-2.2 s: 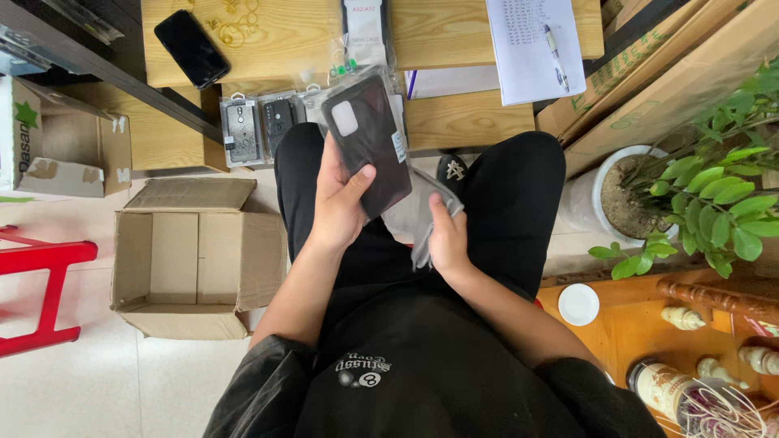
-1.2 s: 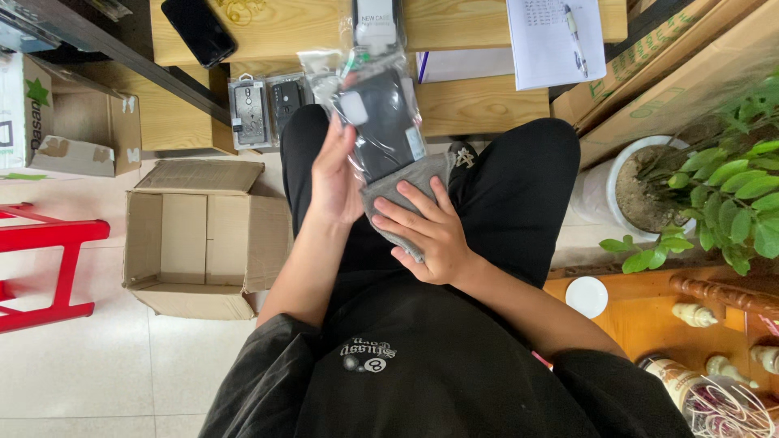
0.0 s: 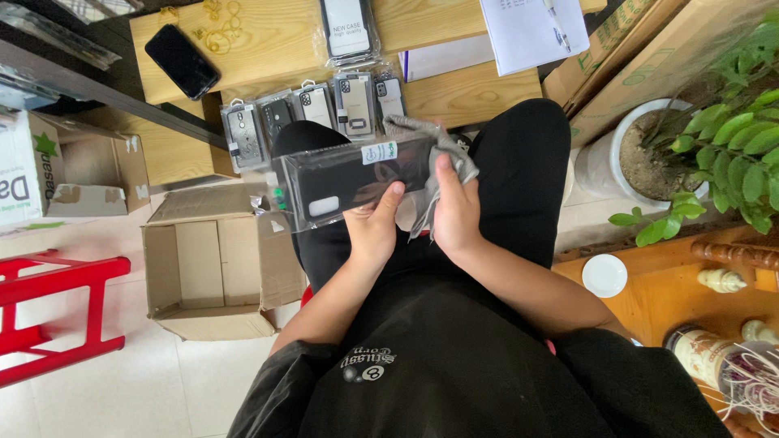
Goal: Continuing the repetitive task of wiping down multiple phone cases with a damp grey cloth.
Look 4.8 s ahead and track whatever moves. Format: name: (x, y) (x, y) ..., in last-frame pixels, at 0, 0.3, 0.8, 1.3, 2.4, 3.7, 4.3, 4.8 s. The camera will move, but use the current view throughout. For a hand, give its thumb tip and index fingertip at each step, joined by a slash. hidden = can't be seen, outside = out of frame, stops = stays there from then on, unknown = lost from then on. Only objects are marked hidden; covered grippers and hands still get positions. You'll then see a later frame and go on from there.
black phone case in clear plastic bag: (351, 181) (338, 152) (305, 156) (301, 156) (390, 178) (394, 239) (396, 249) (398, 258)
grey cloth: (436, 176) (410, 207) (441, 189) (461, 172) (462, 140) (374, 179) (405, 187) (425, 187)
left hand: (402, 188)/(393, 172) (385, 166)/(375, 149) (352, 174)/(341, 156) (337, 184)/(324, 165) (391, 213)/(379, 162) (397, 203)/(406, 176) (406, 222)/(418, 221) (408, 224)/(398, 169)
right hand: (433, 156)/(427, 134) (420, 180)/(410, 174) (470, 158)/(447, 162) (490, 154)/(465, 152) (468, 170)/(468, 130) (363, 233)/(347, 188) (394, 227)/(373, 185) (412, 237)/(400, 186)

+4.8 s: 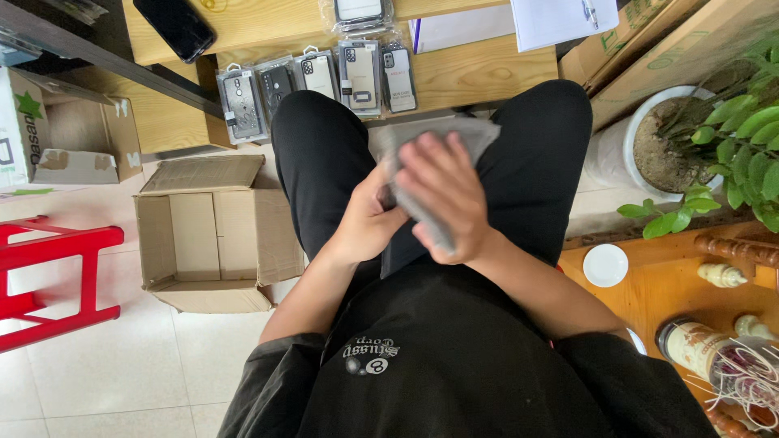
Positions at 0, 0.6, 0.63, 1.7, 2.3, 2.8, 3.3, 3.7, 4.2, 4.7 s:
black phone case in clear plastic bag: (402, 243) (407, 258) (407, 259) (400, 254) (396, 231) (394, 247) (388, 212) (387, 224) (400, 145) (347, 116)
grey cloth: (436, 170) (406, 184) (406, 182) (408, 170) (468, 148) (403, 176) (468, 164) (403, 166) (408, 169) (394, 204)
left hand: (413, 208)/(406, 149) (411, 226)/(416, 194) (410, 226)/(414, 191) (415, 215)/(403, 146) (408, 229)/(395, 153) (403, 232)/(400, 177) (372, 183)/(380, 136) (364, 154)/(377, 115) (349, 151)/(396, 121) (306, 112)/(317, 71)
right hand: (419, 224)/(409, 168) (389, 246)/(368, 201) (394, 243)/(373, 199) (407, 196)/(407, 142) (479, 163)/(475, 129) (409, 226)/(384, 187) (495, 182)/(484, 145) (375, 227)/(370, 175) (386, 218)/(373, 176) (389, 255)/(368, 225)

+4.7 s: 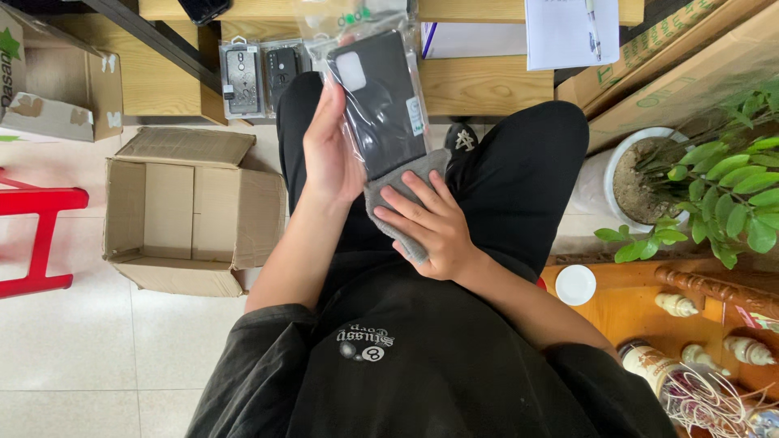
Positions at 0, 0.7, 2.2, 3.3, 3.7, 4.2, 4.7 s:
black phone case in clear plastic bag: (379, 103) (411, 194) (400, 115) (397, 125) (386, 122) (425, 222) (372, 122)
grey cloth: (408, 197) (428, 128) (489, 159) (493, 150) (402, 192) (442, 132) (477, 165)
left hand: (340, 92)/(356, 54) (385, 139)/(421, 115) (421, 153)/(426, 157) (410, 164)/(413, 172) (334, 127)/(401, 101) (415, 194)/(448, 166) (362, 146)/(354, 95)
right hand: (396, 247)/(378, 215) (403, 182)/(398, 128) (496, 151)/(488, 134) (494, 144)/(486, 134) (374, 261)/(361, 213) (419, 184)/(419, 121) (483, 196)/(474, 141)

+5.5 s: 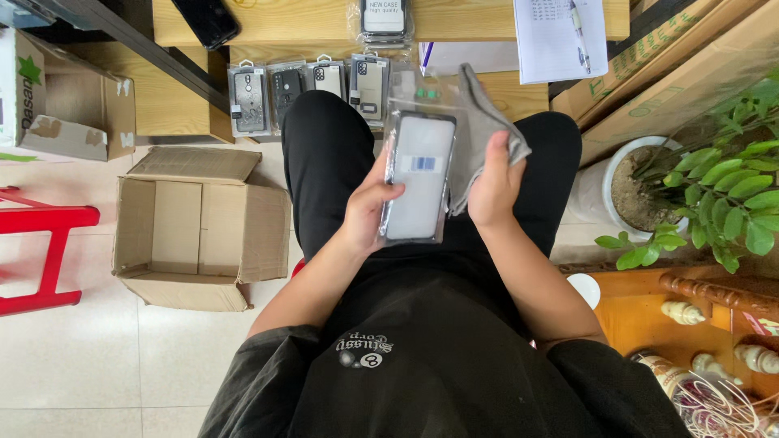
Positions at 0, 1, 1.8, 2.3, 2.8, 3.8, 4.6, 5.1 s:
black phone case in clear plastic bag: (419, 168) (426, 213) (412, 192) (404, 177) (404, 208) (411, 214) (408, 231) (404, 195)
grey cloth: (483, 136) (441, 148) (419, 179) (473, 156) (431, 163) (457, 149) (430, 164) (459, 161)
left hand: (404, 191)/(398, 128) (429, 209)/(417, 143) (420, 202)/(424, 190) (408, 181)/(413, 138) (417, 205)/(424, 159) (414, 205)/(418, 150) (414, 214)/(423, 164) (397, 197)/(395, 126)
right hand: (489, 143)/(480, 115) (439, 162)/(431, 112) (396, 227)/(377, 182) (483, 160)/(471, 129) (420, 210)/(408, 164) (442, 195)/(434, 146) (406, 210)/(396, 168) (484, 160)/(486, 144)

